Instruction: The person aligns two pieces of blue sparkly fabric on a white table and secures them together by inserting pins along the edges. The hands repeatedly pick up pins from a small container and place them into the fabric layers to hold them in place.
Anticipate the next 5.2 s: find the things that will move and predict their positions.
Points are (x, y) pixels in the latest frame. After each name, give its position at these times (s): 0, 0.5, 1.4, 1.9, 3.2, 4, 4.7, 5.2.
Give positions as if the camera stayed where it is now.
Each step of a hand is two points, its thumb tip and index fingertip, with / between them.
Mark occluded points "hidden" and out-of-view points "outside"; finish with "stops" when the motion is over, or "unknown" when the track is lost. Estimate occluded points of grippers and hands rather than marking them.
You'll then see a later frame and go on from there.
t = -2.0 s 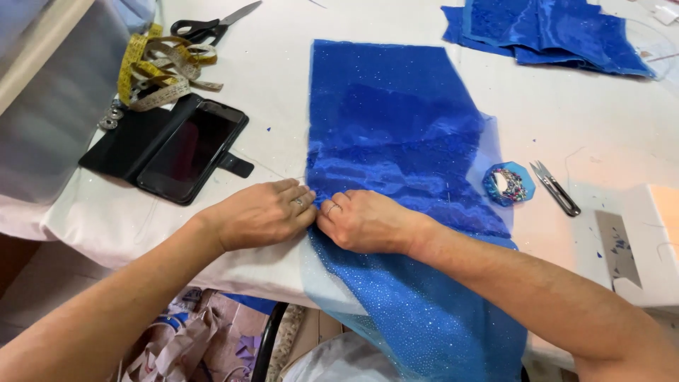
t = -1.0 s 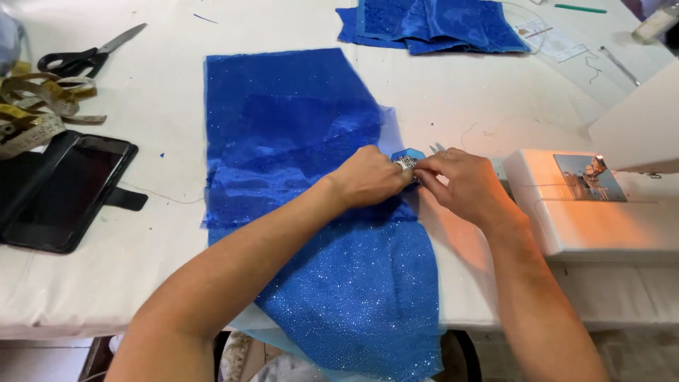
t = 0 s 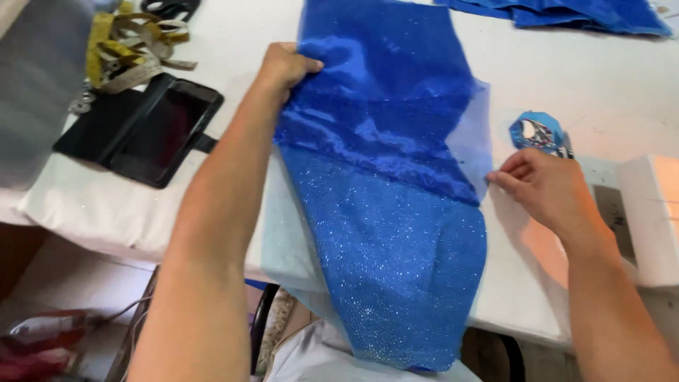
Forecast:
sheer blue organza piece: (384, 119) (384, 114) (392, 118) (384, 120) (377, 240) (373, 241) (371, 234) (377, 228)
left hand: (324, 66)/(313, 58) (254, 104)/(286, 158) (232, 286)/(216, 281) (443, 323)/(453, 250) (402, 293)/(397, 284) (399, 299)/(388, 310) (447, 194)/(448, 192) (433, 215)/(448, 199)
right hand: (488, 178)/(501, 182) (462, 202)/(470, 188) (475, 193)/(479, 179) (479, 81)/(482, 71) (451, 341)/(452, 328) (408, 259)/(408, 185) (417, 267)/(414, 203) (488, 200)/(481, 183)

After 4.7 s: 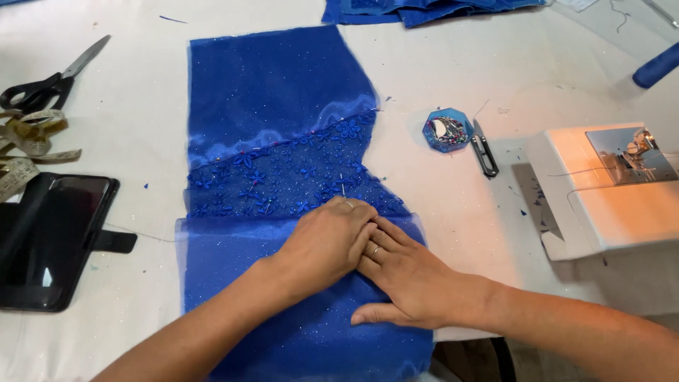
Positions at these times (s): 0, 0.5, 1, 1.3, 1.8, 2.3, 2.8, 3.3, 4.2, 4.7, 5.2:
left hand: (367, 229)/(370, 224) (364, 249)/(375, 227) (375, 246)/(375, 231) (396, 259)/(386, 224) (396, 261)/(396, 227) (399, 265)/(400, 229) (400, 269)/(402, 232) (396, 274)/(404, 239) stops
right hand: (352, 322)/(336, 249) (405, 227)/(394, 210) (400, 262)/(390, 228) (405, 271)/(394, 232) (409, 277)/(399, 238) (411, 276)/(400, 237) (409, 274)/(403, 227) (468, 139)/(454, 145) (453, 128)/(452, 135) (452, 125)/(448, 129) (449, 116)/(448, 122)

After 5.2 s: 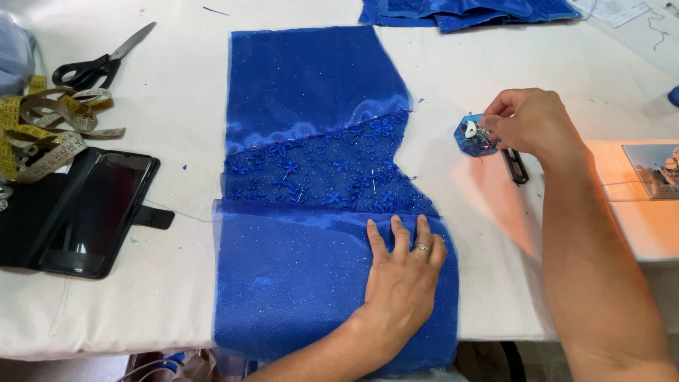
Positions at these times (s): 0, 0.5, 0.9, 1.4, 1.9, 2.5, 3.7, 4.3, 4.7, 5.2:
sewing pin: (483, 129) (488, 123) (491, 119) (439, 203) (440, 216) (443, 214) (437, 217) (439, 219) (439, 218) (433, 218)
left hand: (426, 272)/(435, 236) (425, 273)/(436, 236) (425, 273)/(435, 236) (426, 271)/(437, 234) (427, 268)/(438, 234) (456, 279)/(437, 229) stops
right hand: (487, 121)/(486, 127) (495, 114)/(492, 116) (499, 108)/(497, 111) (449, 205)/(443, 203) (455, 219)/(443, 218) (459, 214)/(448, 214) (457, 224)/(446, 218) (458, 222)/(449, 218) (459, 219)/(451, 220) (445, 219)/(435, 214)

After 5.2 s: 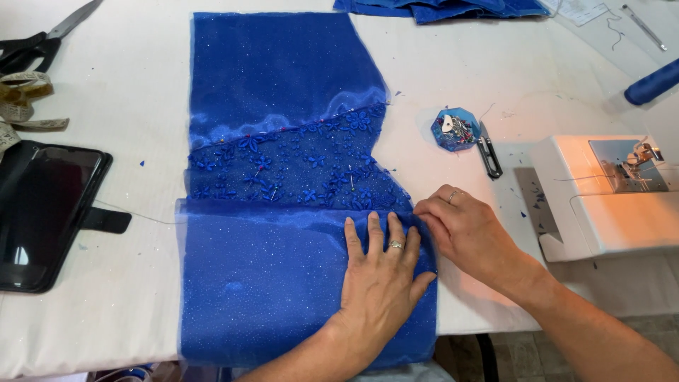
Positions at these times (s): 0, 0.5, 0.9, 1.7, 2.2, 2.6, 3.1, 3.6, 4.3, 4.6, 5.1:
sewing pin: hidden hidden hidden hidden hidden hidden (453, 121) (381, 155) hidden hidden hidden
left hand: (434, 275)/(413, 228) (433, 274)/(411, 225) (433, 275)/(412, 226) (432, 278)/(412, 228) (432, 279)/(411, 229) (432, 278)/(411, 229) (432, 280)/(411, 230) (433, 314)/(412, 254) (365, 247)/(355, 216) (370, 263)/(348, 220) (384, 258)/(353, 210)
right hand: (424, 216)/(414, 211) (415, 219)/(408, 212) (413, 218)/(411, 206) (415, 208)/(427, 211) (463, 133)/(454, 139) (450, 126)/(460, 141) (466, 116)/(456, 105) (400, 134)/(393, 128) (376, 207)/(372, 209) (378, 211)/(375, 215) (390, 202)/(384, 206)

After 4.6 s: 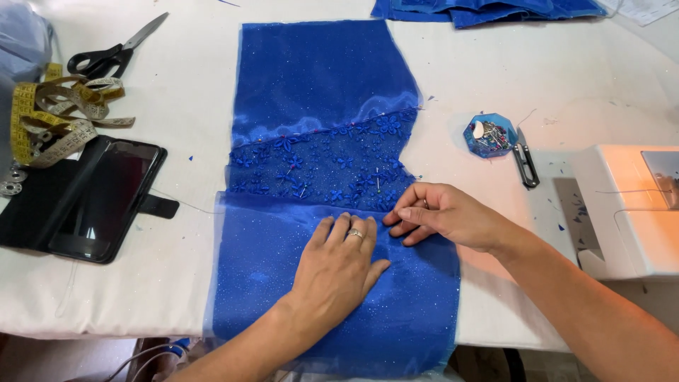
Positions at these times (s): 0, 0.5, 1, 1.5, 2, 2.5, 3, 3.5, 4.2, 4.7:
left hand: (391, 264)/(371, 220) (405, 261)/(376, 211) (413, 265)/(389, 213) (413, 268)/(387, 217) (413, 269)/(387, 217) (413, 270)/(381, 217) (414, 269)/(373, 212) stops
right hand: (400, 214)/(398, 217) (413, 205)/(407, 209) (400, 198)/(397, 196) (399, 207)/(398, 207) (396, 212)/(393, 210) (402, 222)/(400, 220) (403, 216)/(397, 216) stops

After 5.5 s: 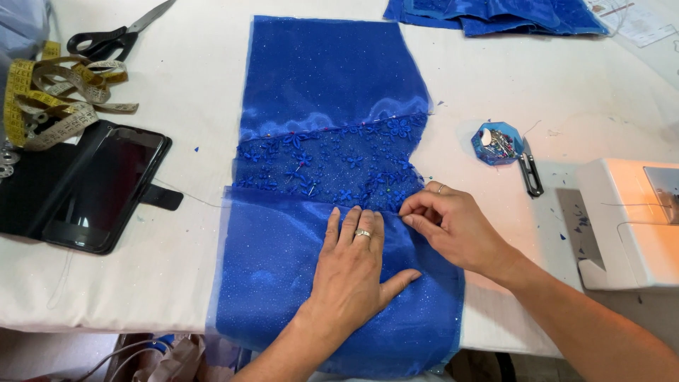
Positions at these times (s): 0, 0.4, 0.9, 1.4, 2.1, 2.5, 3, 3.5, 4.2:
left hand: (420, 273)/(377, 213) (419, 272)/(380, 216) (420, 272)/(380, 219) (421, 272)/(389, 214) (421, 274)/(388, 217) (389, 253)/(366, 208) (375, 257)/(342, 214) (375, 261)/(340, 214) (380, 260)/(342, 212)
right hand: (405, 217)/(399, 215) (402, 219)/(394, 215) (427, 191)/(433, 185) (428, 211)/(444, 206) (415, 212)/(408, 209) (504, 141)/(498, 157) (493, 146)/(482, 150) (478, 153)/(474, 161) (481, 146)/(474, 150)

